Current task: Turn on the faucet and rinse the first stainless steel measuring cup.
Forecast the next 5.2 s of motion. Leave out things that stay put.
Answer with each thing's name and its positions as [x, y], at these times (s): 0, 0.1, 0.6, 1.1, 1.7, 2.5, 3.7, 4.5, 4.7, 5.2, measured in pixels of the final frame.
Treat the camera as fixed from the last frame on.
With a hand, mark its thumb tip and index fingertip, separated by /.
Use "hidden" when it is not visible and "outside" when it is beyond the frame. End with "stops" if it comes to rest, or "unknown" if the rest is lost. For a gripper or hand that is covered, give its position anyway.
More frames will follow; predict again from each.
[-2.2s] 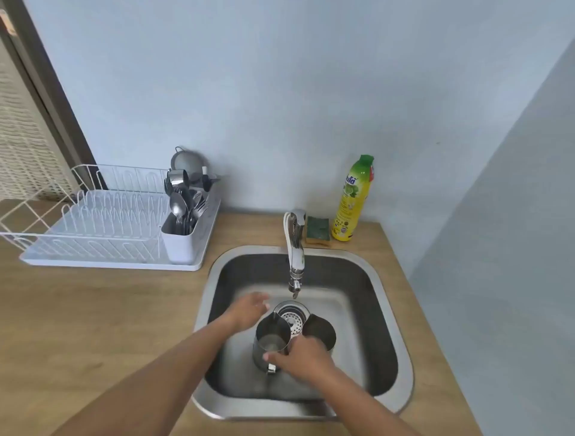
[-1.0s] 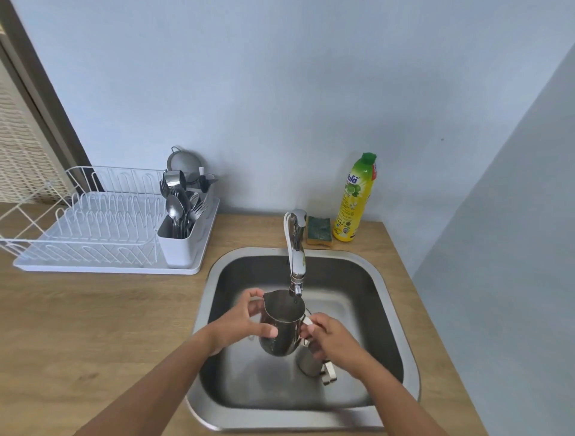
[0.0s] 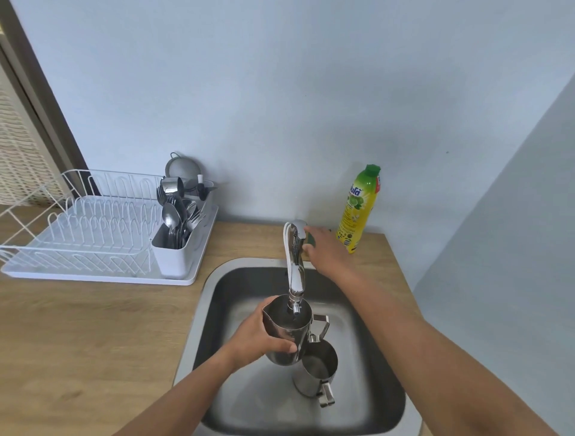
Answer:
stainless steel measuring cup: [287, 329] [287, 328] [285, 322] [285, 323] [284, 326] [280, 326] [301, 331] [297, 339] [295, 346] [285, 352]
stainless steel measuring cup: [315, 368] [315, 368] [315, 368] [315, 368] [315, 368] [321, 352] [335, 314] stops
left hand: [296, 351]/[288, 305] [296, 349]/[287, 303] [294, 345]/[284, 299] [293, 346]/[285, 299] [290, 353]/[285, 303] [287, 354]/[281, 304] [299, 363]/[297, 313] [296, 365]/[290, 320] [292, 363]/[286, 324] [285, 333]/[276, 330]
right hand: [306, 243]/[305, 225] [299, 242]/[299, 219] [305, 237]/[298, 221] [305, 234]/[299, 222] [323, 247]/[321, 230] [316, 363]/[336, 327] [333, 331]/[323, 336] [331, 332]/[323, 339] [330, 334]/[323, 342] [320, 332]/[314, 342]

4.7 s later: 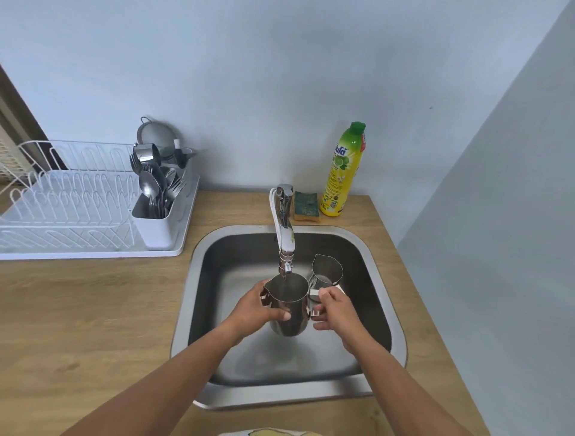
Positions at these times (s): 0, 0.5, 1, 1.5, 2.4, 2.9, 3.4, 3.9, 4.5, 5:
stainless steel measuring cup: [288, 304] [279, 311] [277, 320] [289, 322] [273, 269] [266, 318] [293, 294] [262, 295] [282, 297] [281, 292]
left hand: [286, 320]/[278, 285] [277, 293]/[269, 291] [272, 285]/[273, 317] [280, 325]/[274, 307] [271, 290]/[258, 253] [271, 318]/[254, 293] [284, 318]/[276, 283] [265, 306]/[251, 273] [279, 312]/[266, 283] [276, 306]/[267, 276]
right hand: [321, 290]/[314, 298] [311, 290]/[305, 299] [305, 295]/[303, 307] [309, 293]/[308, 305] [302, 281]/[295, 282] [303, 302]/[298, 308] [322, 292]/[321, 294] [299, 288]/[293, 292] [317, 289]/[311, 291] [316, 289]/[310, 292]

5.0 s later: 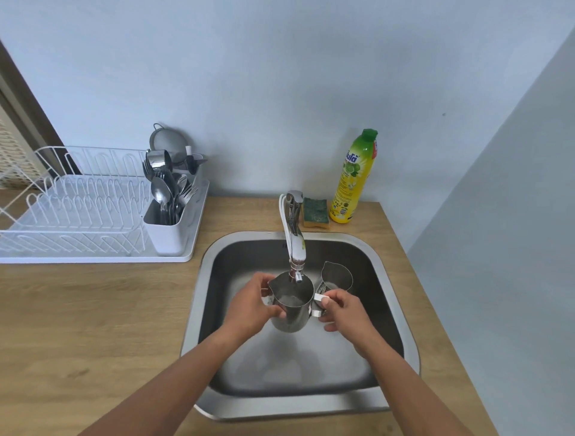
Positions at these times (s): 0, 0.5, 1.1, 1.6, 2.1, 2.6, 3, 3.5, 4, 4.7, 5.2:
stainless steel measuring cup: [291, 301] [298, 302] [293, 304] [292, 304] [293, 317] [288, 326] [291, 325] [312, 315] [292, 274] [273, 312] [307, 325]
left hand: [286, 315]/[277, 284] [293, 311]/[284, 282] [290, 310]/[279, 280] [288, 310]/[276, 284] [289, 296]/[285, 294] [282, 293]/[275, 314] [283, 300]/[279, 311] [299, 324]/[293, 301] [292, 296]/[281, 260] [281, 312]/[266, 282] [303, 323]/[284, 305]
right hand: [326, 299]/[320, 302] [333, 293]/[326, 296] [328, 296]/[322, 298] [327, 296]/[321, 298] [326, 295]/[322, 304] [321, 302]/[319, 319] [321, 300]/[316, 312] [326, 288]/[325, 297] [322, 282]/[318, 285] [309, 305]/[303, 310] [330, 294]/[331, 306]

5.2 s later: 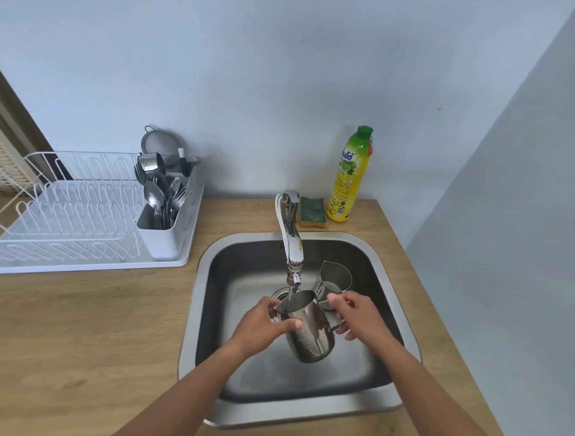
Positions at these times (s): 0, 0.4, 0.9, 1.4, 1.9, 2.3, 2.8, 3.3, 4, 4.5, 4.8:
stainless steel measuring cup: [306, 326] [307, 296] [285, 279] [276, 323] [311, 333] [293, 334] [288, 321] [290, 290] [292, 315] [290, 318] [288, 320]
left hand: [302, 326]/[283, 307] [302, 317]/[289, 284] [284, 302]/[270, 263] [283, 316]/[266, 294] [306, 329]/[290, 310] [293, 327]/[276, 307] [284, 339]/[266, 306] [290, 311]/[280, 271] [293, 329]/[284, 294] [287, 331]/[282, 298] [286, 332]/[280, 300]
right hand: [329, 295]/[331, 307] [336, 288]/[335, 292] [317, 290]/[312, 291] [312, 307]/[306, 313] [336, 306]/[336, 312] [323, 308]/[321, 315] [310, 302]/[309, 307] [321, 292]/[319, 294] [325, 306]/[320, 308] [322, 312]/[318, 315] [321, 313]/[317, 316]

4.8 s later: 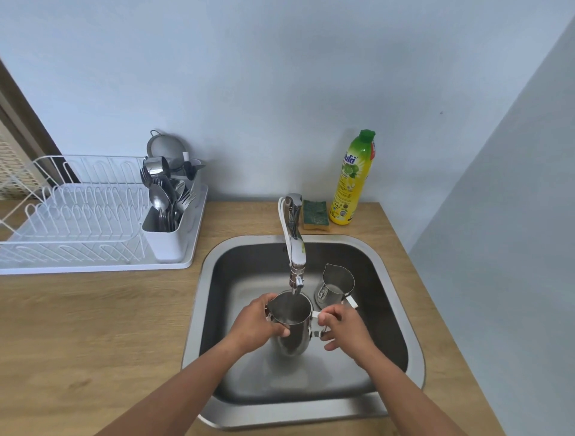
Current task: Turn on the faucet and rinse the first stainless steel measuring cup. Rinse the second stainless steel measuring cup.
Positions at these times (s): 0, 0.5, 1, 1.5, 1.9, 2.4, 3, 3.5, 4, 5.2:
stainless steel measuring cup: [291, 323] [290, 322] [287, 332] [285, 331] [280, 338] [256, 337] [255, 306] [257, 294] [250, 276] [259, 283]
stainless steel measuring cup: [334, 286] [334, 286] [334, 286] [334, 286] [334, 286] [334, 286] [334, 286] [334, 286] [334, 286] [314, 301]
left hand: [289, 334]/[283, 302] [287, 327]/[281, 299] [285, 312]/[260, 296] [281, 296]/[273, 320] [277, 299]/[271, 329] [252, 307]/[251, 314] [260, 297]/[259, 315] [253, 300]/[256, 310] [236, 285]/[240, 289] [272, 296]/[267, 279]
right hand: [324, 315]/[319, 319] [325, 313]/[320, 317] [313, 308]/[315, 316] [313, 311]/[312, 323] [308, 322]/[308, 328] [285, 316]/[279, 330] [261, 318]/[253, 319] [285, 323]/[275, 323] [345, 300]/[361, 297] [333, 305]/[328, 314]

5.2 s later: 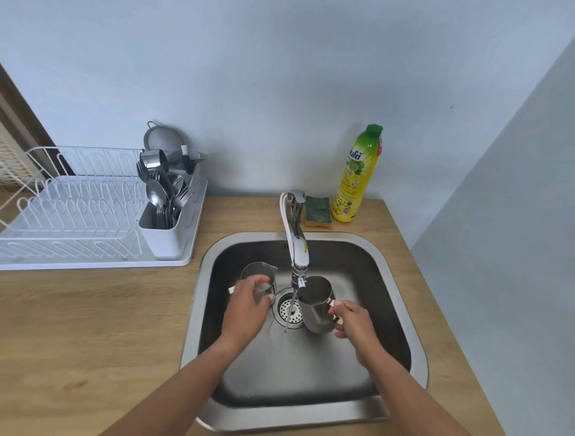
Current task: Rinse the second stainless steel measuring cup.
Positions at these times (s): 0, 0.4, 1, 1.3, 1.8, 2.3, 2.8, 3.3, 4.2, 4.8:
stainless steel measuring cup: [316, 304] [309, 318] [293, 322] [290, 305] [290, 319] [297, 322] [299, 317] [291, 319] [293, 336] [292, 344]
left hand: [273, 296]/[267, 279] [301, 343]/[300, 298] [285, 342]/[283, 299] [285, 327]/[281, 288] [284, 339]/[282, 297] [293, 341]/[286, 300] [296, 334]/[289, 296] [286, 340]/[279, 300] [291, 301]/[281, 317] [292, 307]/[282, 326]
right hand: [335, 306]/[330, 315] [335, 314]/[330, 325] [324, 315]/[318, 322] [321, 307]/[316, 316] [323, 312]/[316, 320] [331, 309]/[324, 315] [333, 306]/[323, 312] [324, 310]/[317, 317] [326, 314]/[320, 322] [323, 322]/[320, 338]

